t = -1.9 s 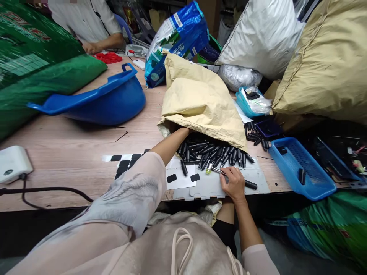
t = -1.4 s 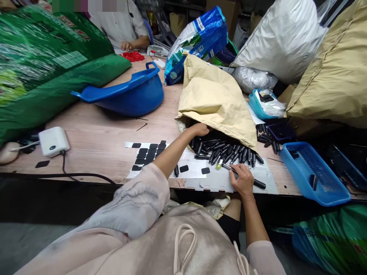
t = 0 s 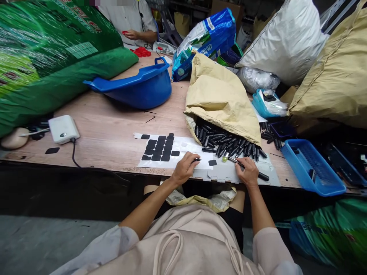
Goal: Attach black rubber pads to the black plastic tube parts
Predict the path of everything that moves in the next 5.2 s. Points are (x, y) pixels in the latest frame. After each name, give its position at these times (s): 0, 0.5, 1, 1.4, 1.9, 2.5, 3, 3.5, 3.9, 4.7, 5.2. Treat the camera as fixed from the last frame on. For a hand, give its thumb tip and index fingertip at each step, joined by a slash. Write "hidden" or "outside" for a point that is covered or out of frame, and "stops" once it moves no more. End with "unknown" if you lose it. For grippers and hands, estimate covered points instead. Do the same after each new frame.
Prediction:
black plastic tube: (194, 160) (207, 165) (209, 172) (207, 180) (203, 170) (201, 160) (198, 160) (183, 176) (172, 189) (159, 202) (205, 164)
left hand: (197, 161)/(201, 158) (209, 167)/(213, 163) (209, 169)/(214, 167) (210, 173)/(212, 170) (210, 170)/(211, 168) (210, 167)/(210, 165) (206, 172)/(206, 169) (177, 196)/(166, 200) (183, 193)/(172, 198) (171, 204)/(167, 197) (194, 173)/(201, 168)
right hand: (237, 163)/(235, 159) (238, 164)/(236, 160) (238, 165)/(237, 163) (238, 167)/(238, 165) (237, 164)/(237, 162) (236, 163)/(236, 161) (240, 167)/(240, 161) (225, 193)/(230, 187) (227, 185)/(229, 186) (232, 196)/(235, 195) (241, 167)/(243, 160)

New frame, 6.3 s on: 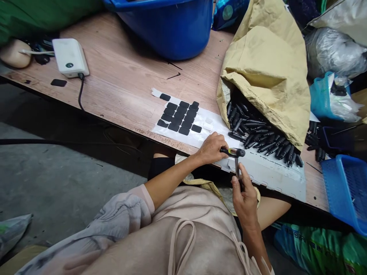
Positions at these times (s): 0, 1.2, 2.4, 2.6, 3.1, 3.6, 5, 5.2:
small mallet with black handle: (241, 181) (265, 182) (265, 170) (264, 171) (265, 171) (268, 172) (251, 180) (266, 185)
black plastic tube: (236, 137) (236, 137) (236, 137) (236, 137) (229, 144) (225, 148) stops
left hand: (227, 156)/(227, 152) (229, 155)/(226, 152) (198, 191)/(196, 194) (223, 177)/(221, 176) (230, 147)/(224, 144) (222, 151)/(222, 146) stops
right hand: (233, 179)/(237, 163) (260, 176)/(256, 168) (259, 168)/(257, 161) (258, 168)/(257, 161) (259, 167)/(258, 161) (262, 168)/(261, 165) (248, 177)/(249, 164) (260, 178)/(256, 168)

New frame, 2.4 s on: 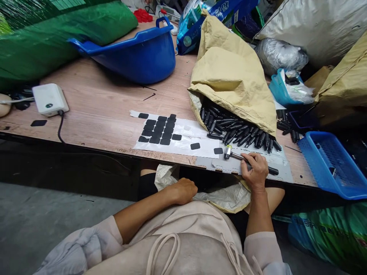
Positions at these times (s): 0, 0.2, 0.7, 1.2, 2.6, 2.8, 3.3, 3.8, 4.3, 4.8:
small mallet with black handle: (251, 162) (251, 162) (251, 162) (253, 163) (238, 173) (254, 175) (253, 164) (252, 164) (252, 164) (239, 175)
black plastic tube: (215, 136) (215, 136) (210, 144) (208, 149) (207, 150) (208, 150) hidden hidden hidden hidden
black plastic tube: (213, 126) (213, 126) (213, 126) (213, 126) (213, 126) (213, 126) (213, 126) (211, 130) (210, 151) (210, 151)
left hand: (191, 198)/(190, 201) (211, 177)/(209, 176) (213, 147)/(208, 146) (206, 153)/(206, 148) (208, 155)/(207, 151) (208, 153)/(206, 150) (194, 188)/(196, 184) (216, 136)/(209, 134) (210, 155)/(209, 151) (211, 155)/(210, 151)
right hand: (244, 161)/(241, 154) (243, 160)/(242, 155) (243, 160)/(242, 155) (245, 159)/(244, 157) (233, 170)/(231, 158) (245, 169)/(240, 161) (246, 162)/(241, 156) (245, 162)/(241, 155) (243, 161)/(242, 157) (235, 169)/(233, 166)

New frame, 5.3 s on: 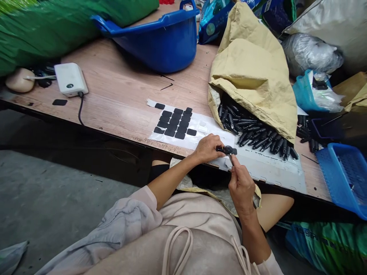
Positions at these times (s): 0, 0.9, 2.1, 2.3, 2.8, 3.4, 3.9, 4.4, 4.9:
small mallet with black handle: (240, 175) (271, 169) (270, 168) (271, 169) (270, 167) (261, 175) (244, 176) (254, 176) (269, 171)
black plastic tube: hidden hidden (226, 116) (226, 117) (223, 148) (223, 149) (221, 148) (223, 148) (227, 182)
left hand: (224, 155)/(223, 151) (224, 153)/(223, 150) (225, 119)/(222, 116) (225, 120)/(222, 117) (218, 151)/(221, 148) (223, 153)/(224, 148) (224, 153)/(225, 149) (223, 153)/(224, 149) (223, 180)/(223, 175)
right hand: (236, 169)/(233, 155) (262, 164)/(260, 159) (260, 163)/(258, 157) (260, 163)/(258, 157) (260, 163)/(259, 158) (257, 170)/(254, 166) (239, 170)/(235, 157) (250, 170)/(249, 158) (260, 165)/(257, 159)

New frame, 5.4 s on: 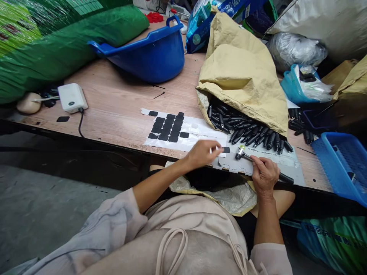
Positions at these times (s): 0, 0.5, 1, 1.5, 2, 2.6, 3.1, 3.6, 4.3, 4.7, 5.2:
small mallet with black handle: (264, 167) (264, 167) (252, 173) (229, 172) (246, 173) (270, 171) (270, 170) (269, 171) (270, 174) (233, 171) (233, 172)
black plastic tube: hidden (222, 128) (218, 148) (216, 148) (218, 149) (211, 184) hidden hidden hidden hidden hidden
black plastic tube: hidden hidden hidden hidden hidden hidden hidden (226, 125) (219, 147) stops
left hand: (221, 150)/(220, 152) (222, 124)/(218, 124) (219, 153)/(219, 148) (218, 152)/(219, 149) (217, 153)/(218, 150) (208, 188)/(211, 184) (226, 98)/(235, 96) (226, 129)/(230, 126) (218, 152)/(218, 146) stops
right hand: (255, 162)/(251, 156) (254, 161)/(250, 156) (252, 168)/(252, 155) (228, 167)/(226, 153) (241, 168)/(241, 155) (260, 163)/(257, 155) (260, 162)/(257, 155) (260, 163)/(257, 155) (261, 164)/(259, 159) (230, 166)/(228, 153) (230, 165)/(229, 151)

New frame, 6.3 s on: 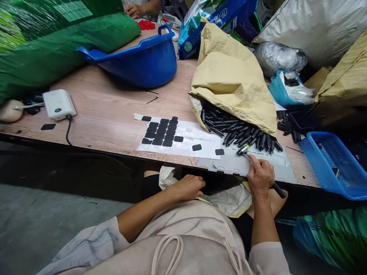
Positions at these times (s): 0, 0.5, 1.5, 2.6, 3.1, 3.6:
small mallet with black handle: (262, 172) (261, 173) (262, 172) (233, 169) (233, 174) (263, 171)
black plastic tube: (217, 132) (217, 133) (216, 131) (214, 150) stops
left hand: (202, 194)/(203, 190) (210, 131)/(211, 131) (211, 129)/(206, 136) (212, 154)/(213, 150) stops
right hand: (253, 163)/(250, 155) (252, 161)/(250, 154) (252, 161)/(251, 153) (226, 162)/(221, 151) (229, 165)/(222, 154) (250, 163)/(247, 158)

